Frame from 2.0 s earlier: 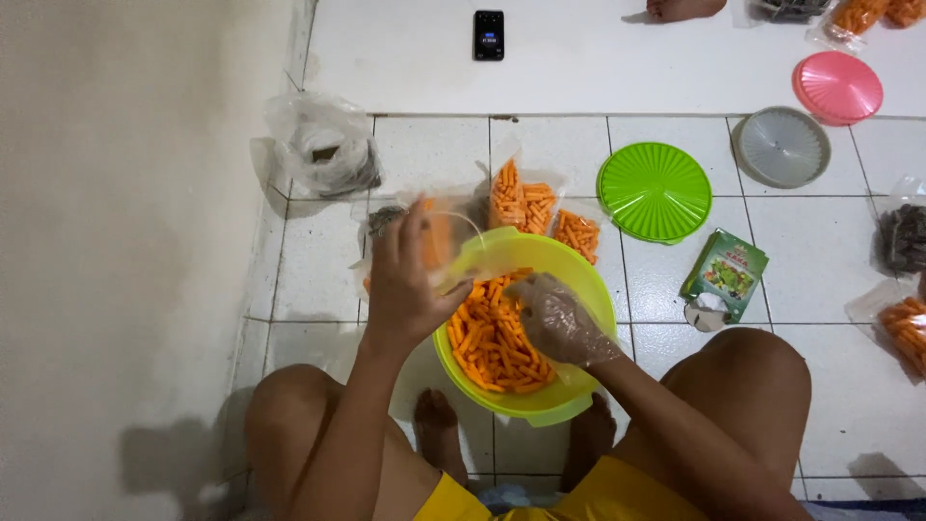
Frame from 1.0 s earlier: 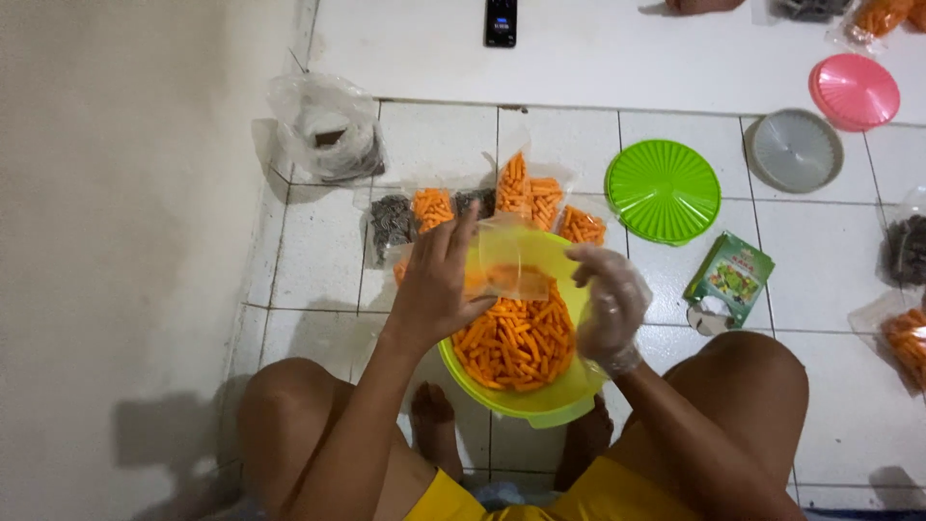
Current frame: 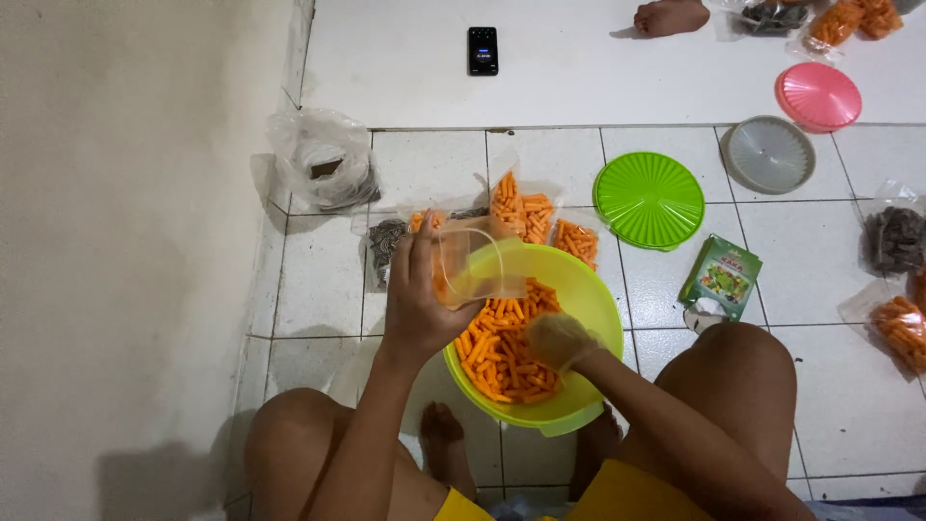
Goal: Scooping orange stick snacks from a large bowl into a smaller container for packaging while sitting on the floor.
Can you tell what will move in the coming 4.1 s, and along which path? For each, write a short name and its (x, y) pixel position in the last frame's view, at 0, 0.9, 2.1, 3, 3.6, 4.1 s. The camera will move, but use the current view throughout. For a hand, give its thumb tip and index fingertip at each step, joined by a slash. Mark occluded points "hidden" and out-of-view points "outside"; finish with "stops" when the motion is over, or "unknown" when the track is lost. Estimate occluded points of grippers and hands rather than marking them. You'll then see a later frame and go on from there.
clear plastic pouch: (475, 260) (500, 275) (412, 268) (427, 269) (426, 239) (415, 217)
left hand: (492, 286)/(434, 217) (492, 307)/(472, 226) (456, 285)/(351, 228) (470, 286)/(370, 223) (467, 261)/(372, 203) (453, 238)/(366, 184)
right hand: (525, 345)/(539, 348) (573, 259)/(575, 250) (525, 353)/(533, 350) (519, 341)/(512, 334) (524, 346)/(502, 328) (521, 361)/(525, 374)

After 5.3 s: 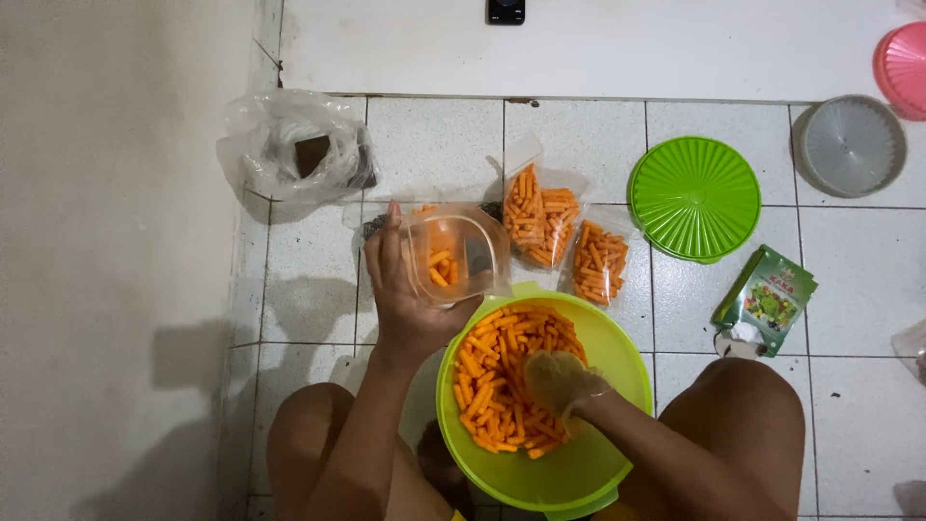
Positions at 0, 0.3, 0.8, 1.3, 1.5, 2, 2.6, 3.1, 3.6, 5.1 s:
clear plastic pouch: (453, 253) (452, 254) (454, 273) (456, 320) (469, 338) (486, 342) (519, 359) (521, 364) (502, 353) (508, 348)
left hand: (493, 284)/(394, 210) (490, 284)/(388, 207) (484, 302)/(387, 225) (487, 347)/(389, 269) (496, 367)/(415, 289) (473, 367)/(443, 291) (489, 374)/(497, 303) (488, 384)/(495, 306) (481, 378)/(470, 296) (489, 376)/(482, 293)
right hand: (561, 338)/(569, 356) (563, 342)/(571, 358) (531, 337)/(541, 350) (527, 363)/(535, 367) (518, 367)/(530, 363) (550, 344)/(555, 340) (583, 369)/(581, 362) (606, 368)/(592, 362) (536, 375)/(542, 366) (535, 367)/(541, 363)

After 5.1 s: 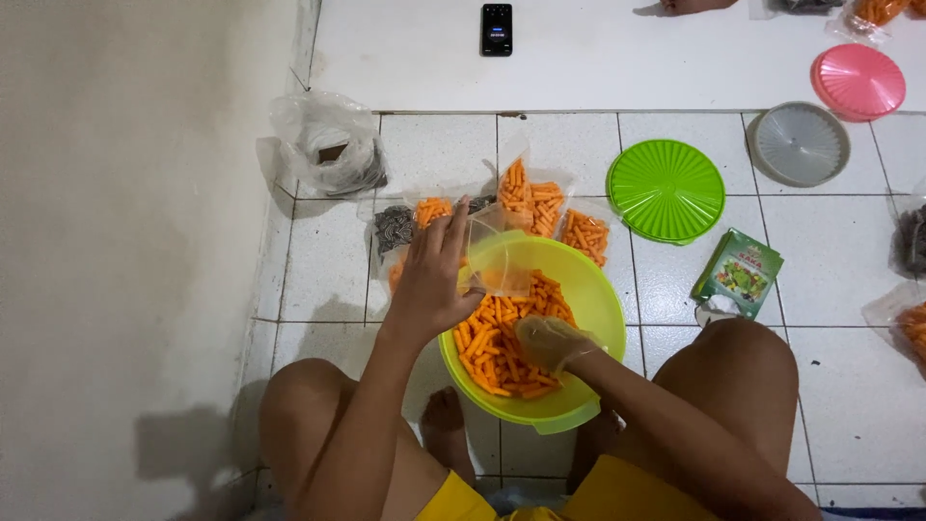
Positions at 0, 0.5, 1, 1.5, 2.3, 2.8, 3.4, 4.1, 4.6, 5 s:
clear plastic pouch: (492, 253) (490, 255) (503, 273) (510, 276) (474, 247) (399, 225) (382, 211) (414, 223) (485, 240) (521, 246)
left hand: (477, 283)/(469, 202) (468, 284)/(461, 206) (480, 299)/(487, 226) (484, 305)/(497, 229) (471, 274)/(450, 196) (451, 252)/(350, 182) (430, 233)/(318, 184) (456, 250)/(359, 181) (487, 274)/(450, 193) (506, 281)/(507, 200)
right hand: (527, 339)/(533, 337) (510, 304)/(513, 301) (549, 261)/(552, 258) (533, 275)/(533, 268) (564, 250)/(552, 252) (522, 311)/(530, 312) (530, 340)/(545, 346) (517, 326)/(519, 331) (540, 261)/(545, 253) (575, 235)/(583, 231)

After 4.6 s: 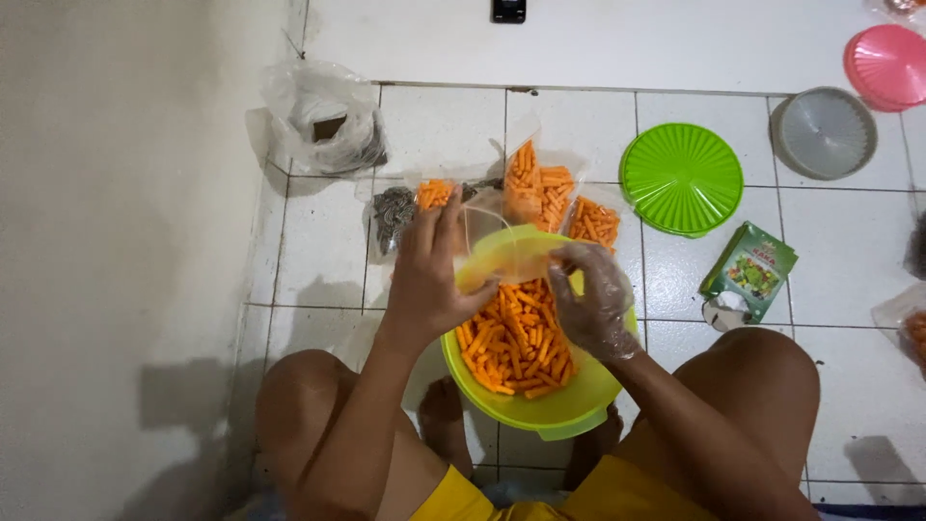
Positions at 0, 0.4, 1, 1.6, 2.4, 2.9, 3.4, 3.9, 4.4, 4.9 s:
clear plastic pouch: (495, 243) (533, 249) (536, 256) (405, 208) (472, 254) (477, 267) (475, 261) (466, 277) (498, 295) (503, 298)
left hand: (495, 278)/(458, 191) (515, 284)/(520, 199) (521, 286)/(521, 201) (445, 230)/(339, 172) (502, 282)/(426, 196) (505, 290)/(432, 212) (496, 286)/(428, 213) (479, 303)/(429, 231) (496, 312)/(468, 248) (492, 317)/(478, 247)
right hand: (552, 263)/(557, 255) (593, 240)/(601, 236) (581, 253)/(589, 243) (554, 284)/(551, 275) (520, 354)/(551, 317) (521, 338)/(528, 332) (527, 326)/(524, 300) (542, 304)/(540, 273) (549, 343)/(540, 286) (537, 354)/(516, 298)

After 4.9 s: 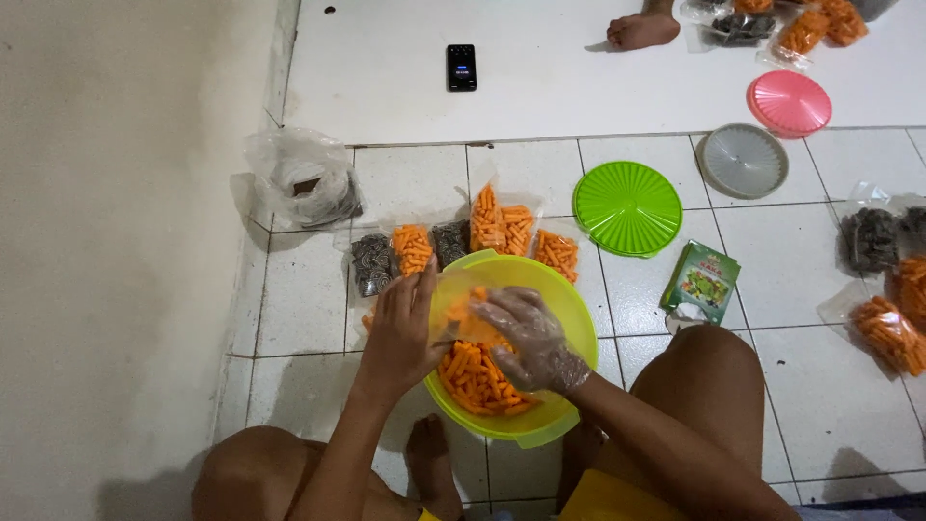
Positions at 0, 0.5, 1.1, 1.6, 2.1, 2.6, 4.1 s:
clear plastic pouch: (463, 308) (459, 304) (438, 295) stops
left hand: (456, 330)/(435, 262) (453, 331)/(431, 262) (447, 322)/(401, 256) (452, 321)/(407, 254) (446, 326)/(406, 263) (446, 326)/(409, 261) (443, 325)/(401, 260)
right hand: (494, 349)/(471, 302) (498, 352)/(473, 307) (489, 312)/(489, 304) (507, 374)/(513, 376) (481, 361)/(491, 362) (478, 369)/(487, 351) (488, 309)/(503, 315)

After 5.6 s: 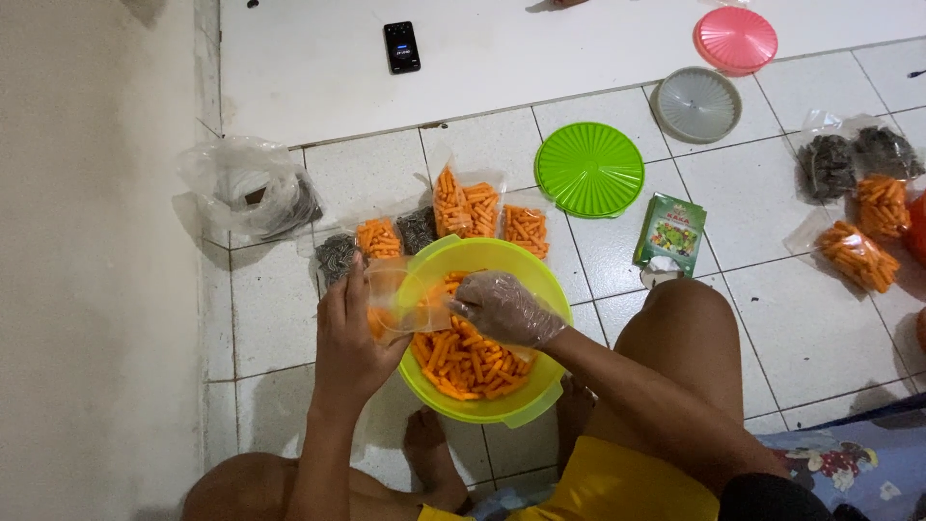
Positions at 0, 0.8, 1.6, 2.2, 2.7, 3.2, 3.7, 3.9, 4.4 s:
clear plastic pouch: (404, 297) (397, 286) (457, 204) (382, 210) (352, 215) (359, 223) (374, 219) (376, 219) (387, 224)
left hand: (420, 324)/(360, 260) (415, 313)/(348, 251) (464, 241)/(401, 164) (402, 246)/(321, 170) (398, 244)/(290, 184) (393, 252)/(289, 188) (398, 256)/(313, 182) (398, 257)/(313, 183) (405, 261)/(327, 184)
right hand: (449, 304)/(470, 310) (454, 328)/(471, 330) (468, 333)/(469, 335) (455, 319)/(460, 319) (461, 287)/(451, 282) (470, 303)/(469, 313) (470, 324)/(465, 318) (473, 329)/(474, 322) (484, 324)/(480, 314)

